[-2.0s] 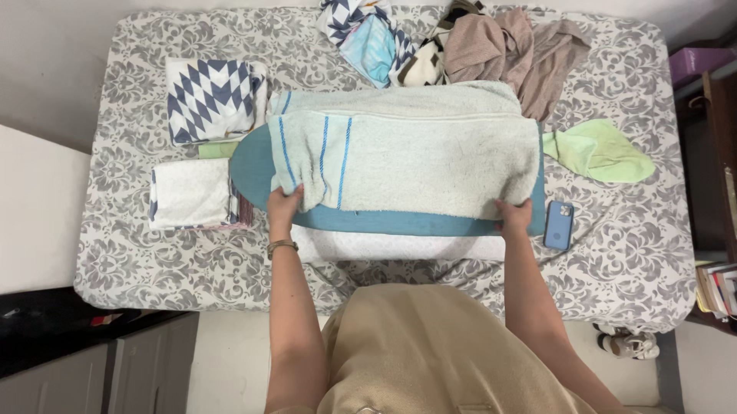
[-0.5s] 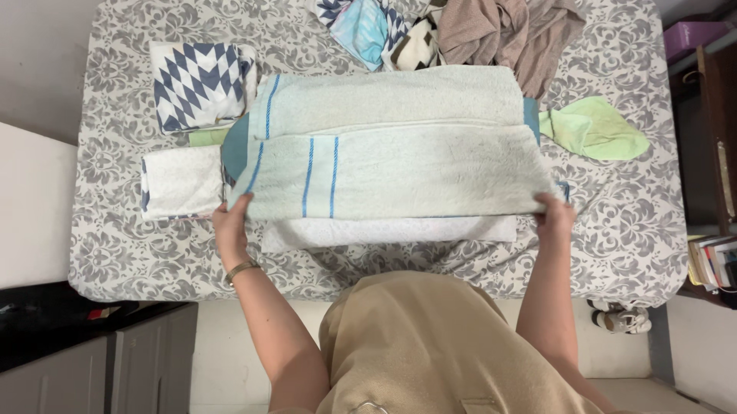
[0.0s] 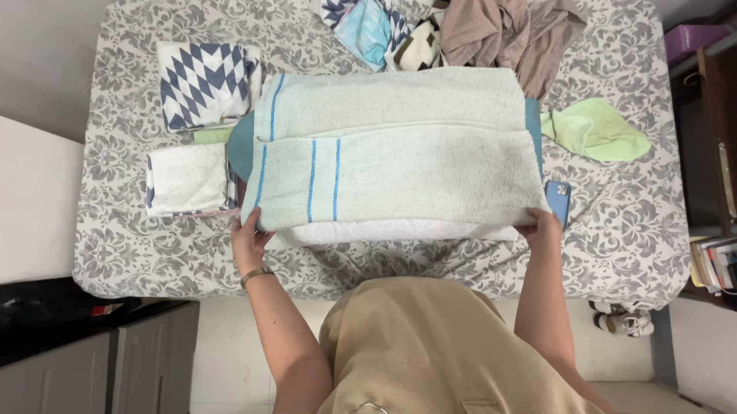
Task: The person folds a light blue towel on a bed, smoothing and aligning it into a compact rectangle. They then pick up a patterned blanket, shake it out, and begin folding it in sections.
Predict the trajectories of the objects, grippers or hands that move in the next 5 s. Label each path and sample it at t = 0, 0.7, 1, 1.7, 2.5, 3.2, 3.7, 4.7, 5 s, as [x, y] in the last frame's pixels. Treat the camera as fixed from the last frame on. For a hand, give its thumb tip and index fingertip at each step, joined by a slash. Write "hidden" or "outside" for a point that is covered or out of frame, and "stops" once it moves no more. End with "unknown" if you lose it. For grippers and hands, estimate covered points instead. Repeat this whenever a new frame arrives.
pale blue towel with blue stripes: [396, 146] [389, 161] [388, 162] [403, 136] [394, 135] [378, 163] [383, 167] [383, 153] [376, 147]
left hand: [259, 210]/[248, 213] [174, 204]/[159, 182] [205, 196]/[207, 197] [229, 65]/[246, 71] [265, 126]/[251, 134] [254, 183]/[234, 193] [259, 137]/[239, 144] [246, 115]/[221, 109] [248, 128]/[207, 116]
right hand: [530, 210]/[538, 207] [618, 177]/[612, 173] [583, 188]/[574, 189] [576, 105]/[563, 110] [514, 171]/[507, 168] [507, 175]/[513, 173] [505, 146]/[514, 146] [513, 129]/[518, 124] [508, 141]/[531, 135]

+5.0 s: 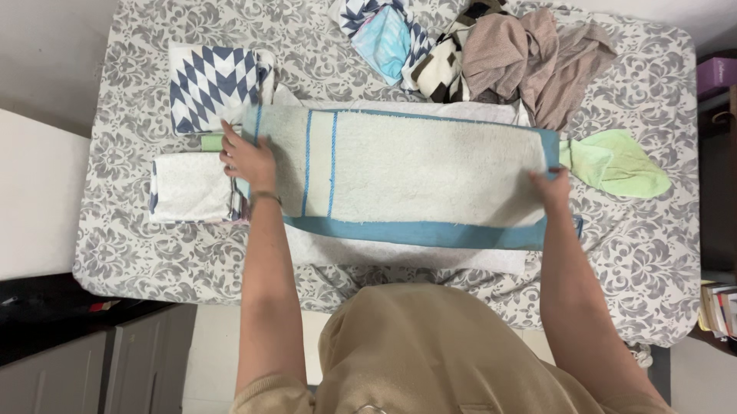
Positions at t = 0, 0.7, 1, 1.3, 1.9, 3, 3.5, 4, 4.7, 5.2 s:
pale blue towel with blue stripes: [391, 168] [389, 169] [389, 169] [389, 169] [389, 169] [389, 169] [389, 169] [389, 169] [394, 166] [403, 158]
left hand: [263, 140]/[222, 125] [352, 184]/[336, 163] [306, 188]/[285, 171] [284, 190]/[259, 178] [381, 161]/[377, 138] [359, 161]/[338, 139] [374, 180]/[360, 156] [328, 187]/[308, 165] [363, 194]/[346, 172] [372, 200]/[359, 177]
right hand: [528, 170]/[552, 165] [406, 190]/[412, 166] [475, 196]/[492, 177] [492, 197]/[513, 182] [380, 166]/[379, 140] [447, 167]/[459, 143] [442, 189]/[455, 167] [491, 199]/[512, 182] [516, 188]/[503, 186] [513, 147]/[509, 133]

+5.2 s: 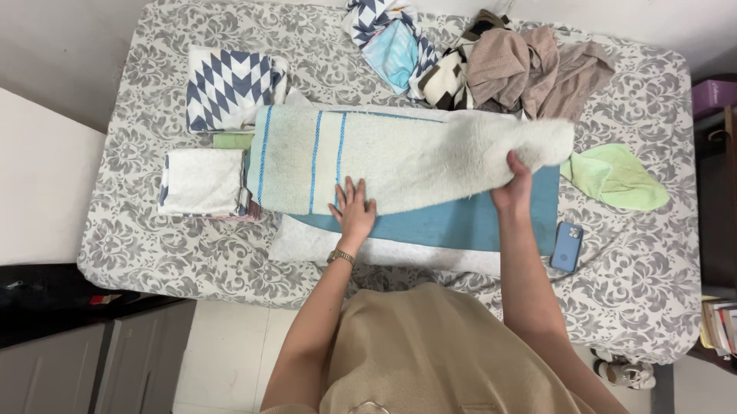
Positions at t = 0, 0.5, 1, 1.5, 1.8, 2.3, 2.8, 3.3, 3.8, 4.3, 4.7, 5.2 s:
pale blue towel with blue stripes: [405, 161] [402, 158] [395, 121] [421, 109] [408, 173] [393, 175] [404, 157] [403, 169] [399, 169] [398, 165] [401, 155] [398, 160]
left hand: [374, 202]/[361, 180] [451, 180]/[439, 125] [443, 71]/[434, 32] [322, 78]/[334, 58] [319, 180]/[318, 172] [285, 163]/[275, 159] [278, 173]/[272, 168] [275, 154]/[261, 143] [282, 127]/[268, 122] [278, 121]/[265, 123] [265, 100]/[255, 109] [337, 153]/[328, 132]
right hand: [513, 153]/[508, 140] [494, 125]/[483, 111] [400, 213]/[388, 202] [497, 153]/[479, 135] [508, 195]/[488, 179] [520, 194]/[512, 184] [543, 184]/[535, 173] [525, 175]/[532, 162] [512, 152]/[515, 145] [505, 150]/[509, 139] [531, 118]/[531, 124] [453, 160]/[453, 138]

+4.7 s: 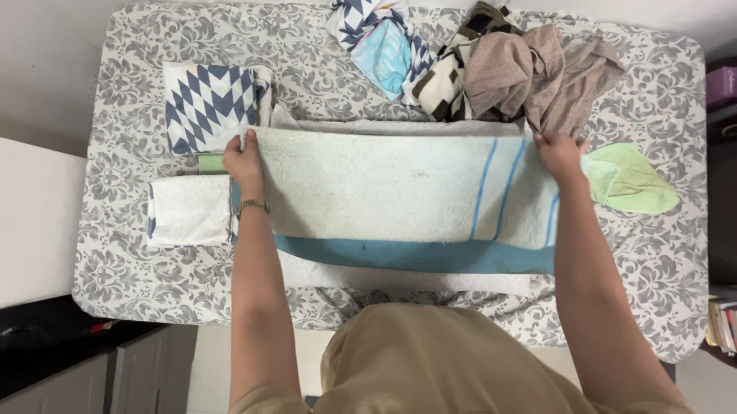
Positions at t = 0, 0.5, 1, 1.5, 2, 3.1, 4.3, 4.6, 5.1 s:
pale blue towel with blue stripes: [401, 187] [398, 199] [398, 199] [398, 199] [398, 199] [400, 188] [415, 195] stops
left hand: [251, 131]/[241, 140] [331, 188]/[320, 166] [371, 195]/[369, 170] [296, 176]/[280, 153] [252, 190]/[243, 190] [268, 214]/[264, 219] [275, 201]/[254, 185] [279, 198]/[259, 195] [293, 193]/[280, 172]
right hand: [538, 136]/[537, 141] [456, 188]/[456, 164] [441, 195]/[448, 172] [510, 208]/[533, 192] [360, 195]/[356, 176] [265, 154]/[254, 128] [429, 205]/[438, 181] [434, 210]/[446, 187] [400, 224]/[399, 210]

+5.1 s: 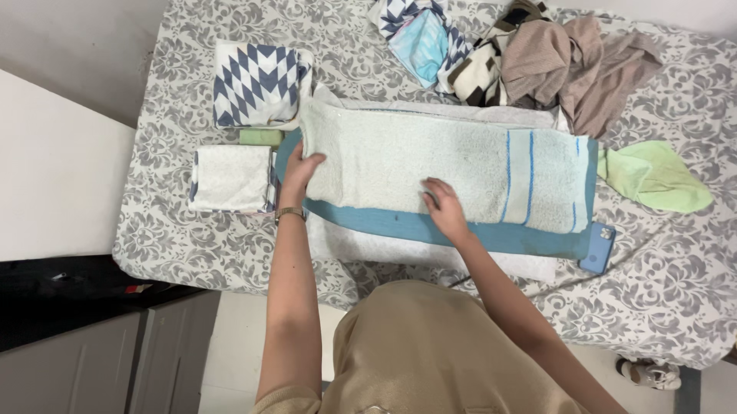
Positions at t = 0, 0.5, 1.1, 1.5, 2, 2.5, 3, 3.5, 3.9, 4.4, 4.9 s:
pale blue towel with blue stripes: [443, 170] [461, 166] [469, 172] [466, 168] [466, 168] [466, 168] [466, 168] [466, 172] [469, 169] [433, 165] [455, 167]
left hand: [325, 157]/[312, 137] [414, 184]/[413, 165] [370, 204]/[388, 165] [389, 200]/[387, 165] [388, 180]/[377, 153] [390, 182]/[375, 156] [390, 180]/[374, 154] [376, 160]/[358, 157] [378, 157]/[368, 145] [338, 164]/[323, 152] [400, 159]/[386, 133]
right hand: [425, 196]/[424, 182] [423, 154]/[407, 161] [417, 180]/[430, 159] [423, 171]/[441, 139] [402, 156]/[406, 132] [370, 156]/[361, 137] [388, 163]/[395, 134] [409, 181]/[421, 155] [402, 185]/[412, 156] [399, 193]/[404, 167] [417, 156]/[411, 150]

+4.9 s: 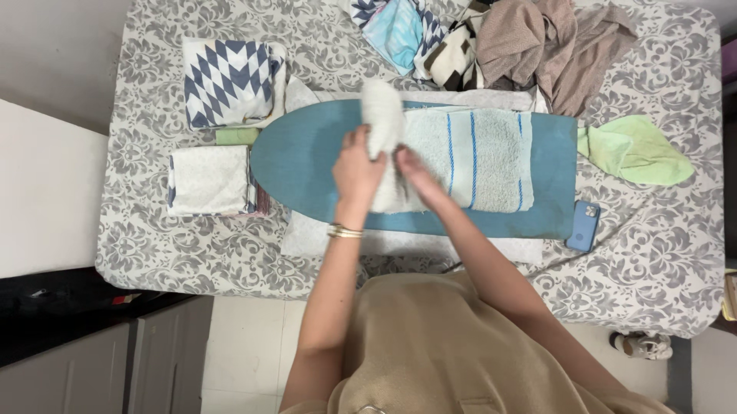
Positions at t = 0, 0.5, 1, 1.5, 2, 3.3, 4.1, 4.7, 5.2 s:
pale blue towel with blue stripes: [438, 159] [460, 163] [456, 160] [456, 160] [456, 160] [423, 151] [461, 162] [438, 153] [403, 147]
left hand: [382, 153]/[366, 128] [429, 193]/[430, 165] [434, 193]/[432, 161] [429, 166]/[430, 136] [422, 161]/[419, 133] [428, 158]/[400, 130] [465, 178]/[457, 152] [421, 155]/[408, 148] [378, 161]/[347, 157]
right hand: [400, 149]/[395, 144] [476, 148]/[457, 151] [449, 154]/[469, 138] [434, 171]/[444, 144] [429, 149]/[438, 122] [443, 152]/[433, 142] [483, 172]/[506, 161] [474, 151]/[494, 136] [438, 154]/[445, 147]

